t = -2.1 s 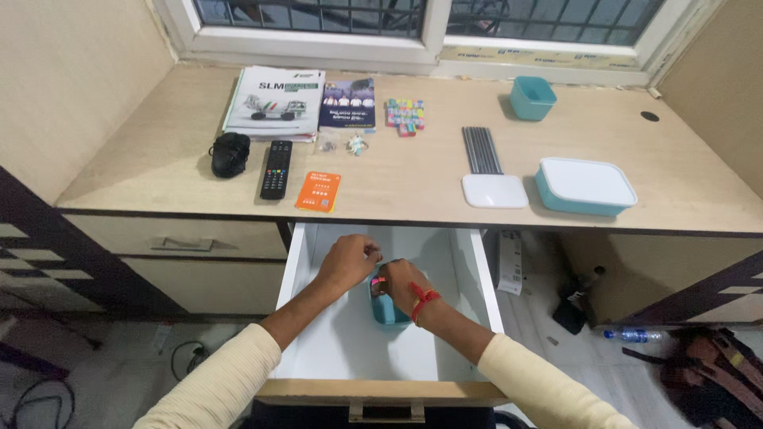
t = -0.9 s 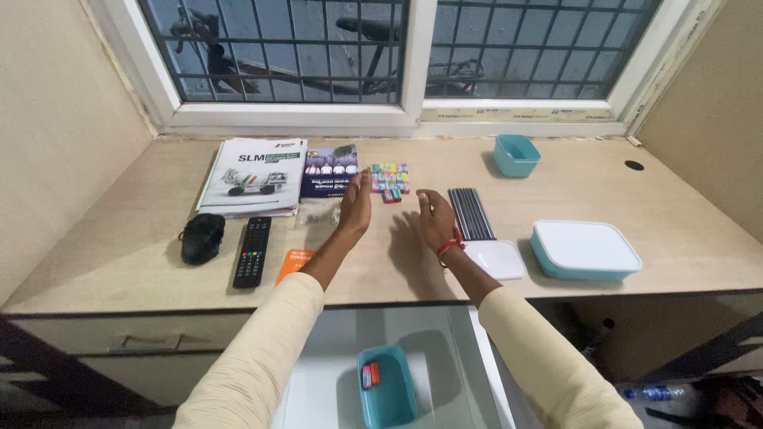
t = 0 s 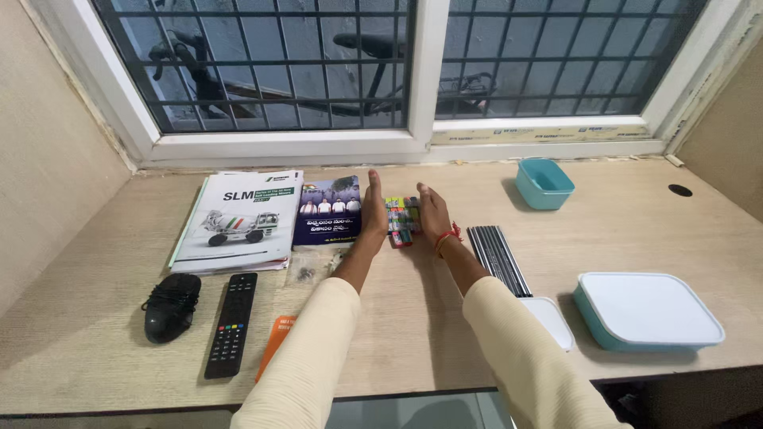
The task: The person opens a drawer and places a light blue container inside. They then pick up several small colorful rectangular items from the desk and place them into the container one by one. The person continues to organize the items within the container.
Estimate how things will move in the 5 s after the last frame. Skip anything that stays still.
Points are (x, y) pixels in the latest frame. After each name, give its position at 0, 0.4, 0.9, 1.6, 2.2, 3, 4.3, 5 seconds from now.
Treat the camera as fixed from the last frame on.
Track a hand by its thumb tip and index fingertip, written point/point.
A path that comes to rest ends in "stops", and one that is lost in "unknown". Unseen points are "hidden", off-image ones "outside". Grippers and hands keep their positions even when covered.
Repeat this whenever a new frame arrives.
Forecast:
bunch of colorful erasers: (403, 217) (400, 216) (400, 222) (398, 242) (401, 264) (402, 302) (404, 329) (405, 333)
teal and orange eraser: (407, 238) (408, 238) (409, 243) (409, 264) (413, 292) (416, 336) (420, 372) (421, 377)
pink eraser in paper sleeve: (396, 240) (397, 239) (399, 244) (397, 266) (401, 294) (403, 337) (406, 374) (405, 378)
left hand: (373, 175)/(374, 183) (374, 174)/(389, 196) (375, 178)/(392, 207) (370, 198)/(376, 205) (371, 224)/(377, 224) (369, 261)/(377, 255) (366, 294)/(376, 277) (359, 301)/(368, 283)
right hand: (425, 188)/(419, 185) (414, 186)/(409, 186) (411, 193)/(407, 196) (414, 212)/(407, 210) (420, 234)/(412, 232) (423, 269)/(414, 265) (427, 296)/(416, 288) (438, 302)/(424, 289)

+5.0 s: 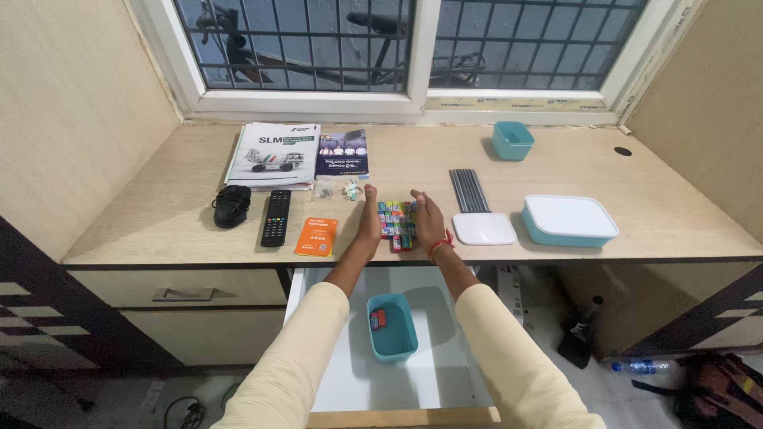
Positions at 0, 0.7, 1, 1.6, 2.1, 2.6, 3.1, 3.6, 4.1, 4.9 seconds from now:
teal and orange eraser: (407, 242) (406, 240) (406, 240) (404, 239) (426, 243) (434, 238) (442, 233) (451, 228) stops
left hand: (367, 188)/(372, 189) (372, 207)/(378, 209) (385, 223)/(380, 213) (392, 248)/(392, 236) (397, 249)/(393, 240) (396, 250)/(392, 240) (391, 247)/(388, 237) (388, 243)/(386, 240) (391, 243)/(390, 238) (388, 258)/(393, 260)
right hand: (421, 195)/(413, 193) (430, 208)/(417, 205) (427, 216)/(423, 208) (411, 250)/(401, 239) (427, 252)/(422, 246) (453, 239)/(449, 232) (444, 235)/(444, 223) (410, 244)/(407, 237) (407, 246)/(400, 238) (404, 260)/(393, 251)

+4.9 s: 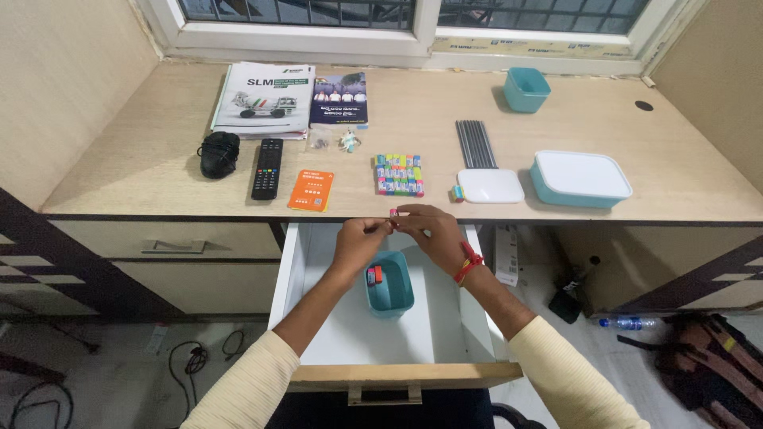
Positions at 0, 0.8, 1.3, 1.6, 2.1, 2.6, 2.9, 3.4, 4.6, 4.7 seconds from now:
pink eraser in paper sleeve: (393, 217) (392, 252) (386, 272) hidden hidden hidden hidden (377, 273) (389, 278) (389, 278)
left hand: (388, 225)/(392, 228) (384, 257)/(387, 259) (370, 247)/(373, 247) (367, 243)/(371, 244) (369, 244)/(372, 244) (369, 245)/(372, 245) (369, 245)/(373, 245) (375, 234)/(374, 235) (422, 210)/(421, 200) (421, 213)/(420, 199)
right hand: (404, 228)/(394, 219) (397, 265)/(393, 244) (394, 284)/(392, 276) (393, 286)/(391, 275) (393, 278)/(390, 277) (379, 276)/(383, 269) (382, 273)/(380, 261) (377, 268)/(387, 264) (430, 207)/(435, 193) (433, 202)/(433, 191)

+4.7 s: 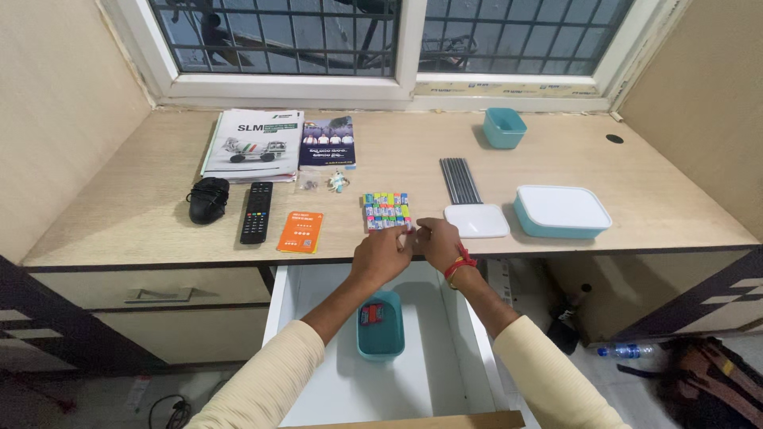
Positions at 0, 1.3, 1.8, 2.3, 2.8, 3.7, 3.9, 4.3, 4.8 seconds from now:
pink eraser in paper sleeve: (409, 225) (415, 236) (412, 239) (401, 251) (386, 254) (386, 287) (383, 294) (383, 299) (384, 302)
left hand: (408, 245)/(407, 232) (415, 260)/(412, 237) (414, 263)/(413, 247) (403, 264)/(399, 256) (386, 258)/(389, 267) (379, 292)/(382, 295) (378, 299)/(380, 301) (371, 295)/(374, 293) (371, 293)/(374, 295)
right hand: (420, 233)/(420, 223) (430, 246)/(425, 237) (428, 246)/(418, 235) (406, 258)/(407, 247) (395, 267)/(389, 252) (388, 303)/(388, 282) (389, 311)/(388, 288) (390, 308)/(390, 290) (385, 305)/(387, 295)

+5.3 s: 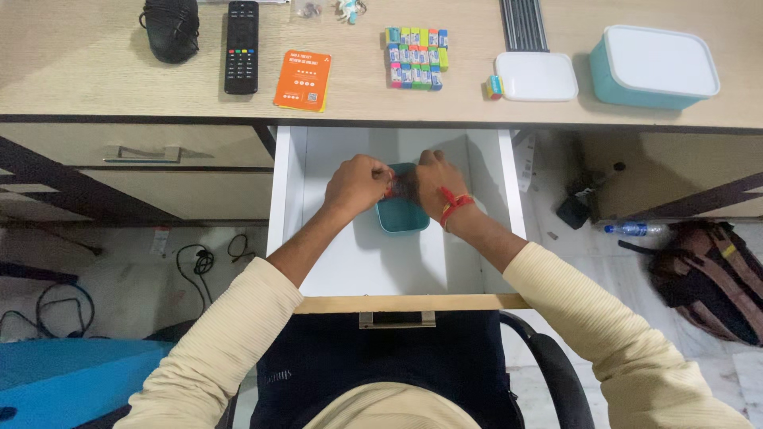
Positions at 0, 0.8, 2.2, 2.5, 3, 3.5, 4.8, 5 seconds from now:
blue eraser in paper sleeve: (436, 80) (436, 80) (436, 80) (436, 80) (436, 80) (444, 86) (453, 87) (453, 89)
left hand: (387, 174)/(391, 177) (379, 176)/(384, 177) (409, 122)/(416, 116) (411, 100)/(416, 84) (406, 93)/(398, 66) (430, 127)/(438, 74) (441, 130)/(446, 77) (444, 132)/(445, 80)
right hand: (404, 187)/(410, 185) (420, 191)/(424, 183) (425, 125)/(423, 111) (447, 107)/(443, 77) (458, 108)/(460, 77) (456, 107)/(459, 72) (465, 112)/(470, 77) (462, 111)/(469, 76)

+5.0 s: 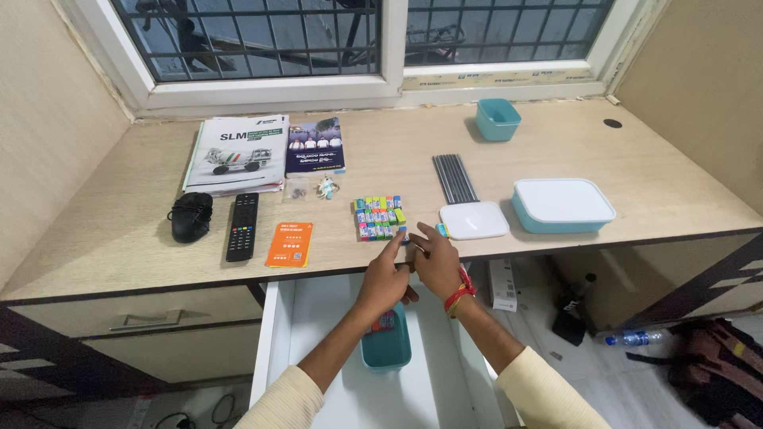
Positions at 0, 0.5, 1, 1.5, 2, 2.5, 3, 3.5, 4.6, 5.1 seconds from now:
blue eraser in paper sleeve: (405, 236) (404, 242) (403, 242) (398, 252) (389, 268) (383, 291) (375, 302) (375, 314) (378, 326) (375, 330)
left hand: (405, 268)/(400, 229) (397, 277)/(394, 237) (396, 278)/(395, 238) (389, 287)/(391, 249) (378, 301)/(383, 264) (369, 304)/(375, 282) (370, 302)/(369, 296) (373, 315)/(373, 303) (360, 300)/(365, 298) (362, 299)/(367, 296)
right hand: (419, 249)/(420, 223) (419, 254)/(426, 229) (410, 264)/(416, 236) (406, 268)/(410, 244) (399, 280)/(402, 256) (393, 295)/(395, 270) (386, 312)/(385, 287) (383, 327)/(376, 313) (379, 327)/(376, 324) (382, 333)/(384, 331)

